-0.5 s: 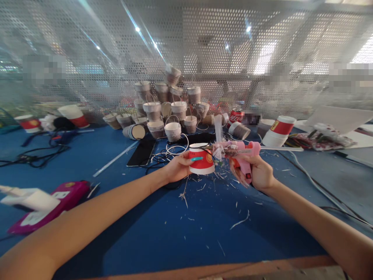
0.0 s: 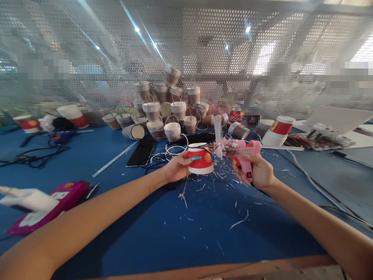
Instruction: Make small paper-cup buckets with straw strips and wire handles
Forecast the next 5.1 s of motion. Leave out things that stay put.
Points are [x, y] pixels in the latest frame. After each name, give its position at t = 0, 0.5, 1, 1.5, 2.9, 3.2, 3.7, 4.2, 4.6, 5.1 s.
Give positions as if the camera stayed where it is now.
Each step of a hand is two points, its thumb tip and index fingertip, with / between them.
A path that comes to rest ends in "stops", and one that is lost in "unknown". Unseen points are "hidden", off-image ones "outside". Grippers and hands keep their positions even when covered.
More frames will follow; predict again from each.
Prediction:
red and white paper cup: [200, 159] [200, 159] [199, 158] [198, 157] [200, 162] [200, 162] [201, 163] [201, 166] [203, 167] [205, 169]
pink hot glue gun: [242, 151] [243, 150] [244, 149] [252, 154] [269, 171] stops
dark cord strip: [205, 149] [205, 149] [205, 149] [206, 149] [218, 153] [218, 152] [216, 152] [215, 153] [215, 155] [215, 157]
left hand: [192, 162]/[203, 152] [192, 161]/[203, 150] [191, 161]/[202, 149] [192, 158]/[203, 150] [198, 162]/[209, 157] [198, 163]/[209, 157] [197, 164]/[208, 158] [200, 172]/[209, 161] stops
right hand: [241, 155]/[237, 166] [241, 154]/[238, 165] [240, 152]/[239, 163] [248, 156]/[259, 152] [231, 146]/[229, 160] [227, 148]/[227, 162] [223, 150]/[224, 164] [222, 152]/[223, 166] stops

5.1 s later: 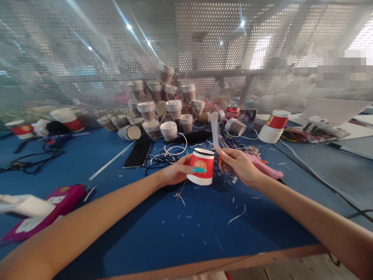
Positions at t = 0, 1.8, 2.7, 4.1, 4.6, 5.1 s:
red and white paper cup: [201, 166] [192, 154] [196, 158] stops
pink hot glue gun: [262, 166] hidden [233, 154] [236, 151] stops
dark cord strip: [211, 154] [199, 152] [203, 154] [202, 155] [199, 156] [199, 156]
left hand: [197, 172]/[207, 160] [194, 156]/[197, 147] [195, 160]/[200, 151] stops

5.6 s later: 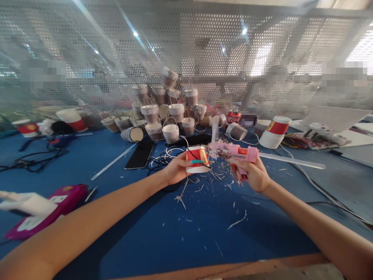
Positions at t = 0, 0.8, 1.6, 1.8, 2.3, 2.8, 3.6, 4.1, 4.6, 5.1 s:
pink hot glue gun: [238, 154] [238, 153] [252, 157] [262, 163] stops
dark cord strip: [200, 162] [201, 162] [203, 159] [203, 160] [206, 161] [209, 151] [212, 150] [212, 155] [207, 153] [209, 155]
left hand: [194, 164]/[202, 152] [192, 163]/[202, 151] [195, 160]/[198, 152] [196, 160]/[197, 151] [200, 161]/[198, 152] [198, 161]/[197, 151] [197, 165]/[201, 155] [195, 164]/[203, 154] [194, 159]/[202, 152] [191, 157]/[198, 150]
right hand: [230, 160]/[232, 168] [230, 158]/[233, 167] [242, 153]/[249, 147] [223, 159]/[224, 154] [215, 166]/[216, 178] [219, 137]/[222, 152] [219, 140]/[222, 153] [221, 140]/[220, 149] [208, 158]/[203, 152] [212, 152]/[208, 153]

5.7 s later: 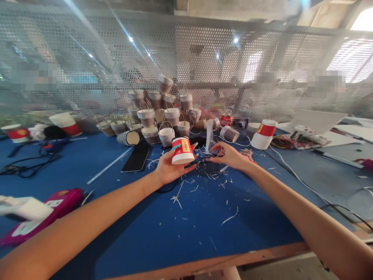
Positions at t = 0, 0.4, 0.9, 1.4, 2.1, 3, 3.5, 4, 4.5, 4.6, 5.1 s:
red and white paper cup: [182, 150] [180, 149] [189, 157] [186, 155] [189, 158] stops
pink hot glue gun: [247, 156] [247, 156] [239, 159] [233, 157] [218, 153] [218, 153] [220, 152] stops
dark cord strip: [201, 159] [198, 159] [200, 157] [198, 158] [196, 151] [193, 149] stops
left hand: [176, 150]/[188, 143] [175, 148]/[187, 143] [187, 161]/[193, 151] [182, 152]/[194, 153] [189, 162]/[193, 154] stops
right hand: [211, 158]/[213, 151] [226, 144]/[225, 141] [236, 158]/[245, 150] unknown

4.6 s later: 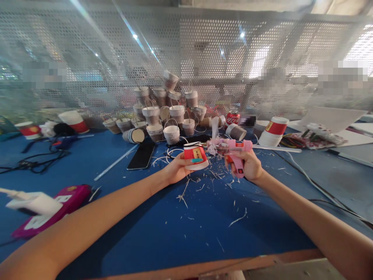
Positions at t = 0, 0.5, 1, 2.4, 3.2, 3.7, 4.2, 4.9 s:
red and white paper cup: [195, 156] [195, 156] [195, 157] [198, 160] [197, 162] [197, 163] [199, 164] [202, 168]
pink hot glue gun: [235, 149] [235, 149] [235, 148] [258, 163] stops
dark cord strip: [199, 146] [199, 146] [198, 146] [208, 152] [212, 154] stops
left hand: [195, 161]/[201, 152] [195, 162]/[200, 152] [194, 162]/[200, 152] [198, 165]/[205, 155] [198, 167]/[205, 157] [201, 167]/[206, 157] [200, 170]/[206, 159] [198, 175]/[208, 164]
right hand: [230, 154]/[227, 157] [232, 153]/[228, 157] [231, 152]/[228, 157] [213, 157]/[214, 156] [222, 146]/[231, 160] [221, 147]/[229, 158] [221, 146]/[229, 159] [220, 147]/[226, 161]

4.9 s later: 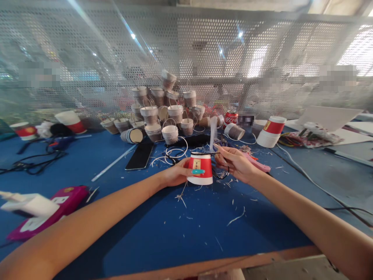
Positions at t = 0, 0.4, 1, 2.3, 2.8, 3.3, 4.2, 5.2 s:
red and white paper cup: [200, 168] [202, 170] [203, 172] [195, 161] [193, 160] [192, 156] [195, 157] [196, 157]
pink hot glue gun: [254, 162] [254, 162] [254, 162] [242, 156] [239, 151] [233, 142] [228, 150] [230, 148]
dark cord strip: [212, 153] [212, 155] [211, 157] [200, 152] [203, 157] [205, 159] [207, 160] [208, 161]
left hand: [196, 174]/[206, 163] [196, 177]/[208, 165] [197, 179]/[210, 167] [203, 168]/[196, 153] [199, 164]/[200, 153] [197, 160]/[195, 148] stops
right hand: [217, 147]/[224, 161] [215, 149]/[222, 162] [213, 150]/[217, 163] [239, 164]/[252, 151] unknown

